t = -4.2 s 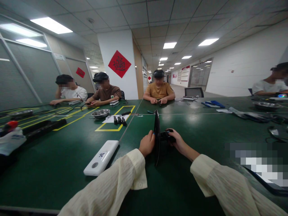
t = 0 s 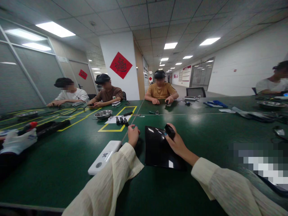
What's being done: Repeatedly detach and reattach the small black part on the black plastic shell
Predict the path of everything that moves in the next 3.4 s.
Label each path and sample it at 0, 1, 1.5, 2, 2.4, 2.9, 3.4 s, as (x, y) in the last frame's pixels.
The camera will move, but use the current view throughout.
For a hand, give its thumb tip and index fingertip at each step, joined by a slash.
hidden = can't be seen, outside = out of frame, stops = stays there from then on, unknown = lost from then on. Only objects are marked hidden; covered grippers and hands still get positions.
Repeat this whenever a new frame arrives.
black plastic shell: (162, 148) (162, 146) (169, 144) (183, 137) (195, 133) (212, 130) (222, 131)
small black plastic part: (170, 131) (162, 134) (168, 130) (182, 125) (193, 123) (212, 121) (221, 121)
left hand: (136, 128)/(134, 125) (139, 130)/(138, 126) (139, 130)/(138, 127) (140, 130)/(141, 128) (141, 130)/(142, 128) stops
right hand: (165, 135)/(167, 125) (145, 171)/(139, 159) (152, 160)/(151, 154) (166, 147)/(165, 138) (179, 136)/(177, 132) (198, 132)/(194, 126) (207, 132)/(204, 129)

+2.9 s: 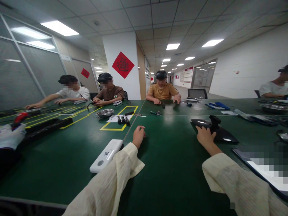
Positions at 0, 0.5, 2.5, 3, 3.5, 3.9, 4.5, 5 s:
black plastic shell: (215, 131) (224, 133) (230, 133) stops
small black plastic part: (215, 122) (223, 123) (229, 120) (229, 120) (200, 117) (157, 129) (147, 138) (147, 138)
left hand: (143, 130)/(144, 128) (143, 131)/(145, 129) (144, 132)/(146, 131) (144, 131)/(146, 130) (143, 130)/(142, 126) (145, 128)/(145, 125) (175, 154)/(179, 157) (175, 161)/(179, 160)
right hand: (200, 133)/(196, 127) (209, 133)/(206, 130) (229, 119)/(228, 115) (234, 118)/(230, 113) (198, 123)/(195, 119) (162, 141)/(155, 131) (165, 136)/(158, 133) (209, 129)/(218, 127)

